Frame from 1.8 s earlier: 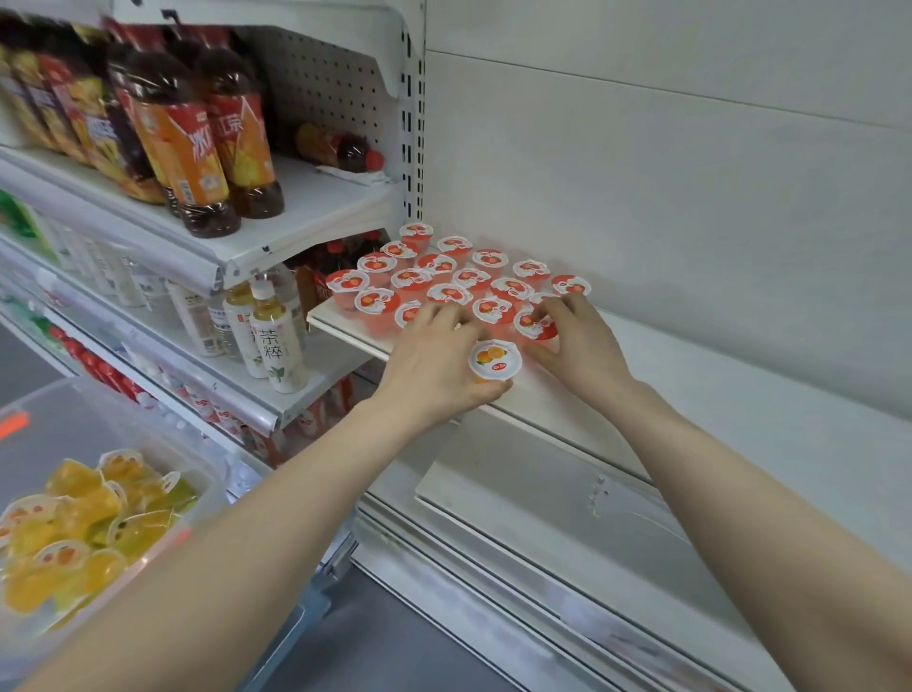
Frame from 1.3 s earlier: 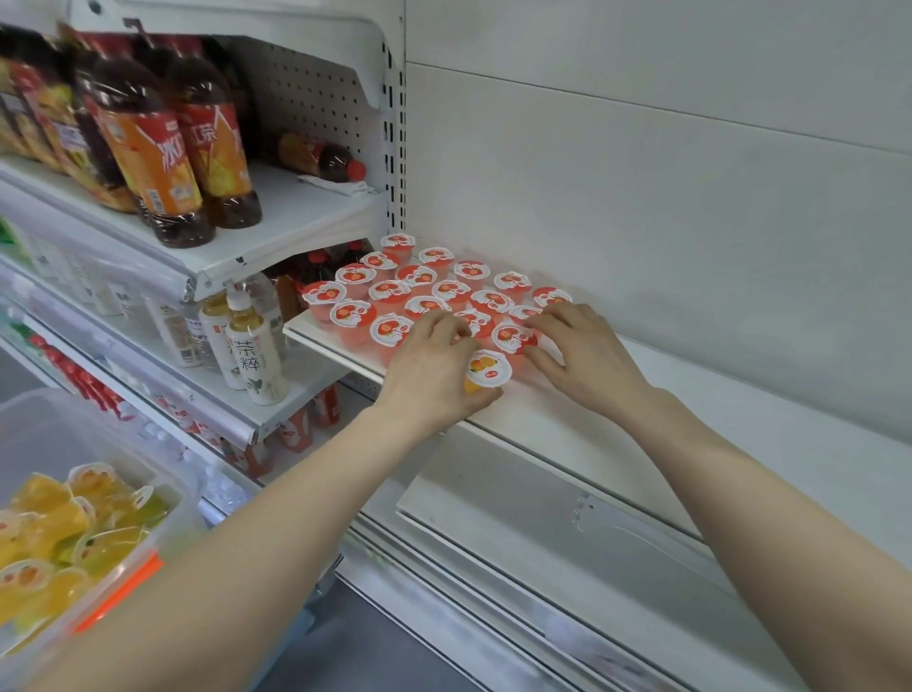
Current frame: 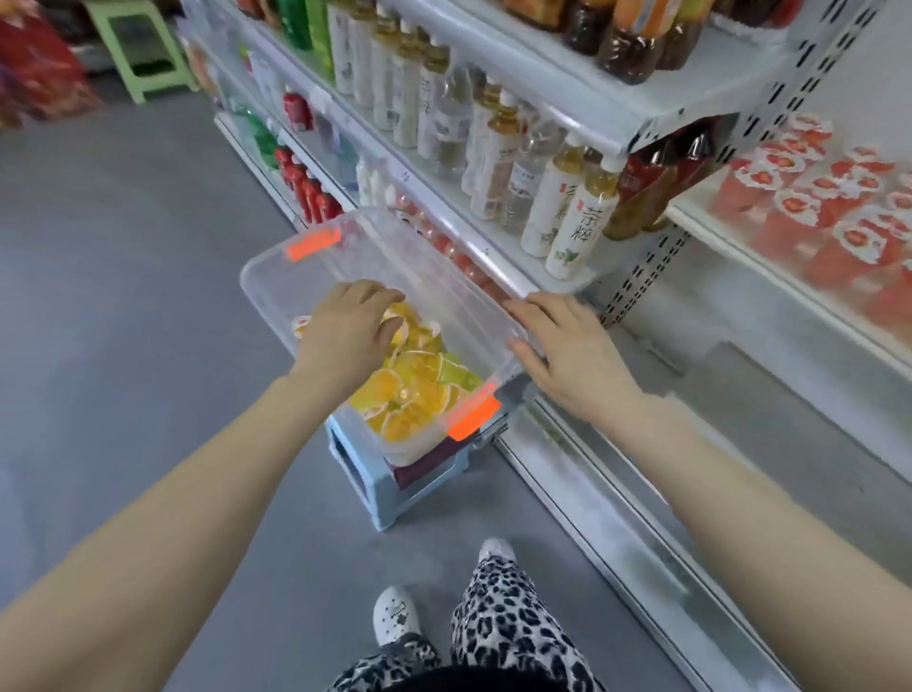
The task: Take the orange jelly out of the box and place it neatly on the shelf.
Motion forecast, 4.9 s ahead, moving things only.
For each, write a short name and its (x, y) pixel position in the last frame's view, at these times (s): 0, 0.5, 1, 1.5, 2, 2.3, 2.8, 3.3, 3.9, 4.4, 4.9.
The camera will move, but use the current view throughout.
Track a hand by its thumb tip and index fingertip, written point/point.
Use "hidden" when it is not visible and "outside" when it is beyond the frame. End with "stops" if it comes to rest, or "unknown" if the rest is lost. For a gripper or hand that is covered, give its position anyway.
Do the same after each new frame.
orange jelly cup: hidden (418, 387) (437, 340) (446, 342) (477, 321) (557, 307) outside outside outside outside outside
orange jelly cup: hidden (380, 318) (381, 316) (393, 322) (388, 312) (454, 300) (715, 270) outside outside outside outside
left hand: (393, 321)/(393, 300) (344, 352)/(340, 344) (374, 331)/(368, 306) (389, 334)/(376, 306) (399, 333)/(382, 293) (468, 327)/(452, 282) (721, 302)/(723, 248) outside outside outside outside
right hand: (518, 340)/(518, 308) (420, 398)/(428, 379) (434, 356)/(431, 330) (449, 353)/(447, 327) (461, 340)/(477, 306) (538, 327)/(559, 294) (908, 288)/outside outside outside outside outside

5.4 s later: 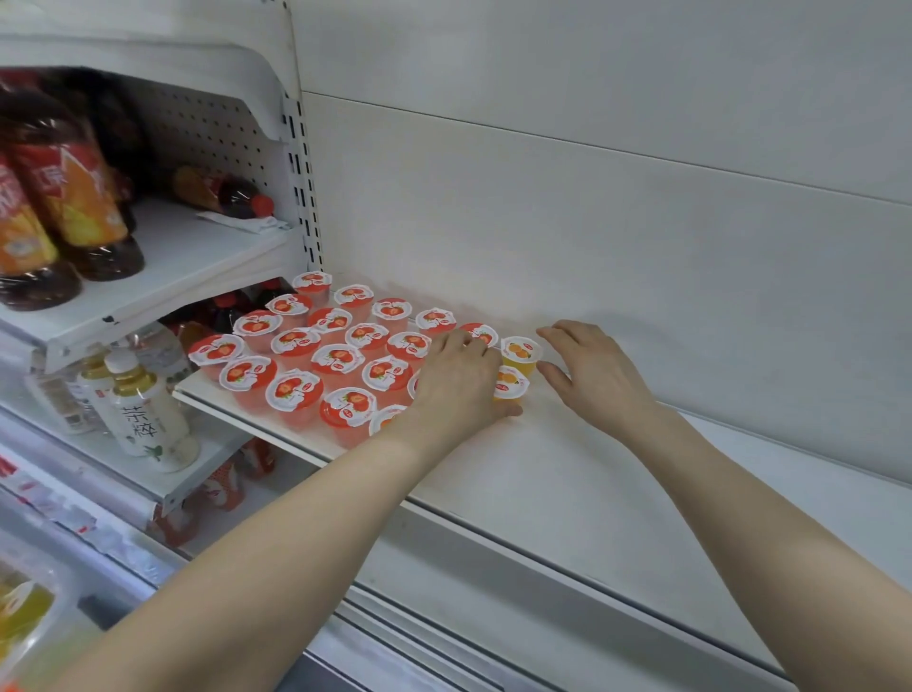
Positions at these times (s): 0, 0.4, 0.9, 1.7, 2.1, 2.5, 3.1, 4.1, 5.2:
orange jelly cup: hidden hidden hidden hidden hidden outside outside (54, 572) (480, 434)
orange jelly cup: hidden hidden hidden hidden hidden hidden outside outside (341, 473)
left hand: (523, 405)/(493, 357) (481, 375)/(469, 331) (126, 438)/(133, 388) outside outside outside outside outside (366, 504)/(339, 443)
right hand: (545, 364)/(545, 333) (529, 363)/(532, 330) (263, 419)/(276, 367) outside outside outside outside (30, 611)/(55, 542) (467, 451)/(482, 431)

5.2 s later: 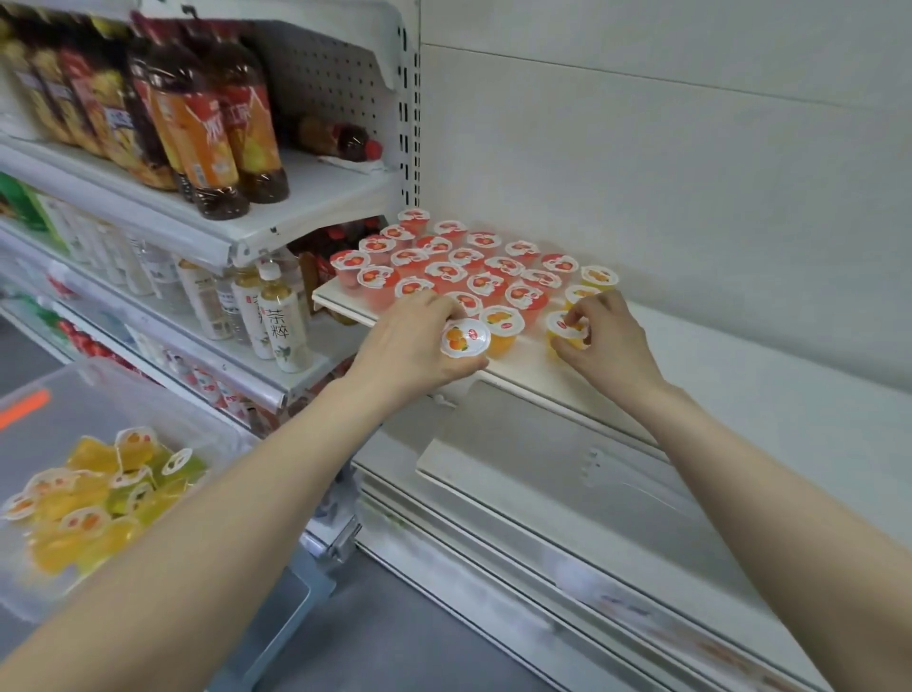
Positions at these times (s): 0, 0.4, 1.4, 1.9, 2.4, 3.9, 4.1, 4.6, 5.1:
orange jelly cup: (465, 340) (504, 336) (546, 346) stops
orange jelly cup: hidden hidden hidden hidden hidden (165, 467) (165, 466) (151, 454) (191, 373)
orange jelly cup: hidden hidden hidden hidden hidden hidden (90, 495) (71, 477) (102, 413)
left hand: (487, 359)/(463, 318) (526, 359)/(504, 313) (532, 320)/(509, 289) (284, 344)/(277, 309) (35, 488)/(38, 467) (85, 518)/(105, 502) (86, 516)/(99, 503) (80, 492)/(64, 458) (124, 426)/(97, 397)
right hand: (556, 344)/(568, 329) (564, 338)/(573, 318) (588, 312)/(585, 278) (383, 325)/(388, 290) (178, 464)/(177, 431) (173, 476)/(164, 456) (171, 476)/(164, 456) (153, 476)/(152, 440) (187, 397)/(203, 358)

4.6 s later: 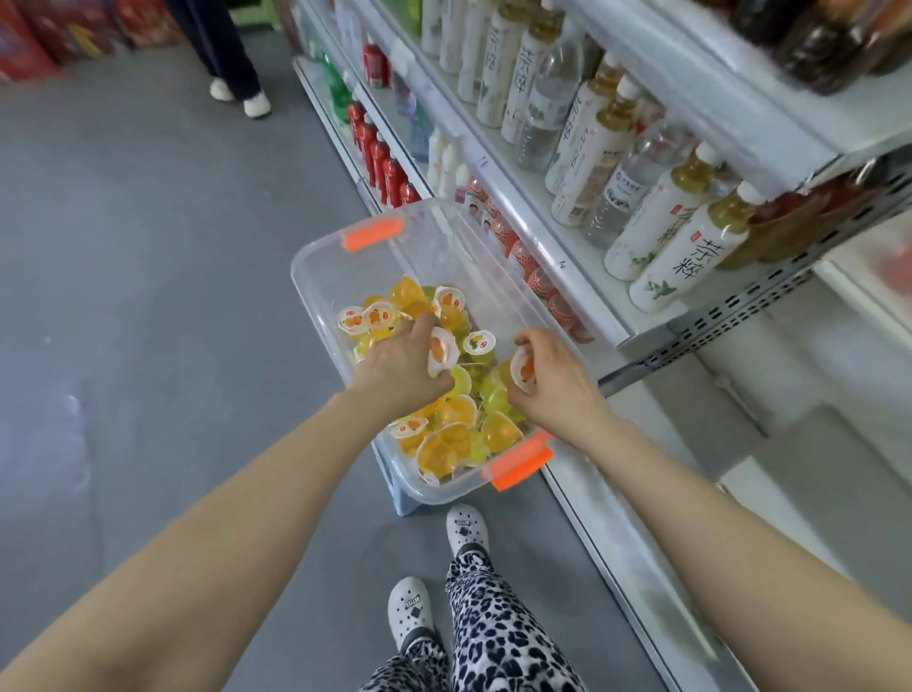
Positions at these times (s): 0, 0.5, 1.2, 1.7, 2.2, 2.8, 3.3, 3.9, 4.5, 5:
orange jelly cup: (520, 370) (724, 365) outside outside outside stops
orange jelly cup: (440, 352) (576, 355) outside outside outside outside outside hidden hidden hidden
left hand: (448, 375)/(435, 327) (606, 395)/(571, 330) outside outside outside outside outside outside (525, 399)/(521, 360) (400, 369)/(400, 350)
right hand: (510, 390)/(517, 348) (686, 388)/(731, 344) outside outside outside outside outside outside (694, 421)/(703, 375) (479, 406)/(467, 374)

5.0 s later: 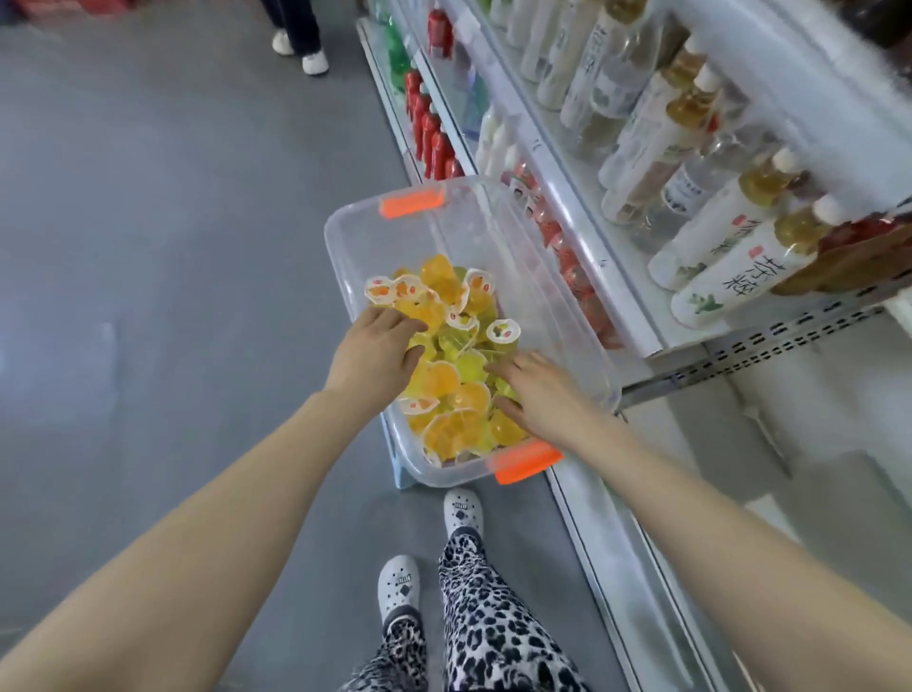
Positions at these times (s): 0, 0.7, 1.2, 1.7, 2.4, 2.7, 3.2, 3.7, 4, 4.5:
orange jelly cup: (472, 398) (445, 375) (512, 360) (508, 359) (659, 401) outside outside outside outside outside
orange jelly cup: hidden hidden hidden (464, 304) (515, 349) (697, 402) outside outside outside outside
left hand: (420, 345)/(422, 326) (406, 347)/(416, 324) (463, 306)/(482, 274) (471, 316)/(458, 283) (527, 386)/(518, 325) (706, 450)/(716, 365) outside outside outside outside
right hand: (494, 396)/(487, 361) (454, 388)/(445, 355) (524, 371)/(512, 345) (519, 369)/(512, 341) (631, 414)/(668, 370) (869, 525)/outside unknown

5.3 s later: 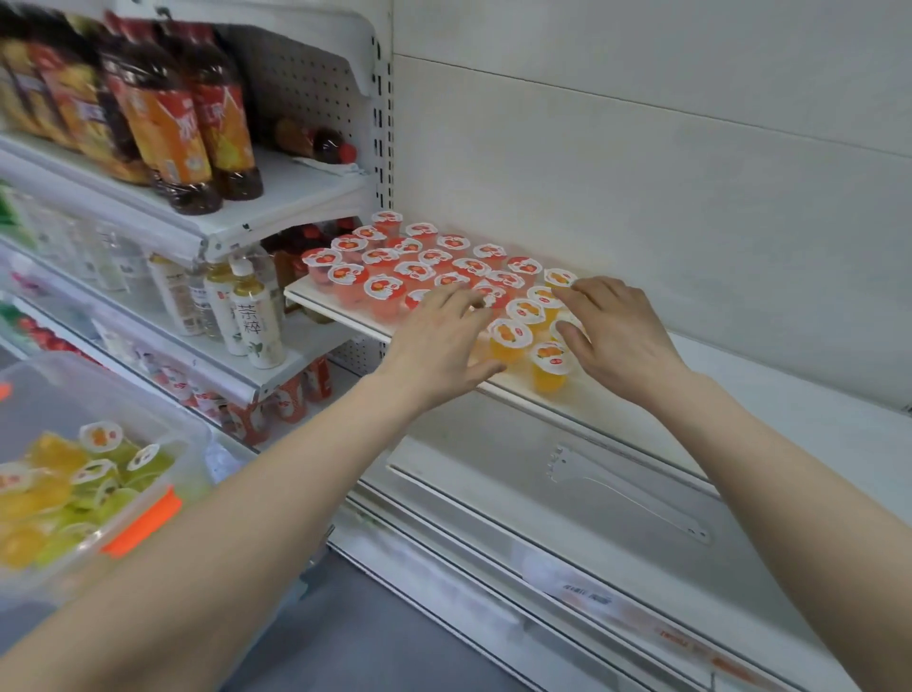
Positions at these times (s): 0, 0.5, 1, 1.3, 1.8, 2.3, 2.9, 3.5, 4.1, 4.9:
orange jelly cup: hidden hidden (109, 528) (109, 528) (108, 527) (126, 450) (128, 444) (115, 432) (279, 357) (675, 322)
orange jelly cup: hidden hidden hidden hidden hidden hidden (140, 528) (26, 469) (170, 376) (540, 287)
left hand: (506, 360)/(489, 307) (224, 360)/(216, 323) outside outside outside (79, 513)/(83, 491) (133, 548)/(141, 515) (49, 476)/(22, 456) (188, 401)/(176, 365) (552, 309)/(539, 262)
right hand: (564, 326)/(563, 295) (313, 348)/(319, 315) (105, 455)/(112, 430) (92, 501)/(82, 484) (106, 534)/(92, 525) (101, 458)/(114, 446) (106, 450)/(114, 434) (107, 450)/(115, 417) (256, 376)/(277, 333) (651, 333)/(673, 303)

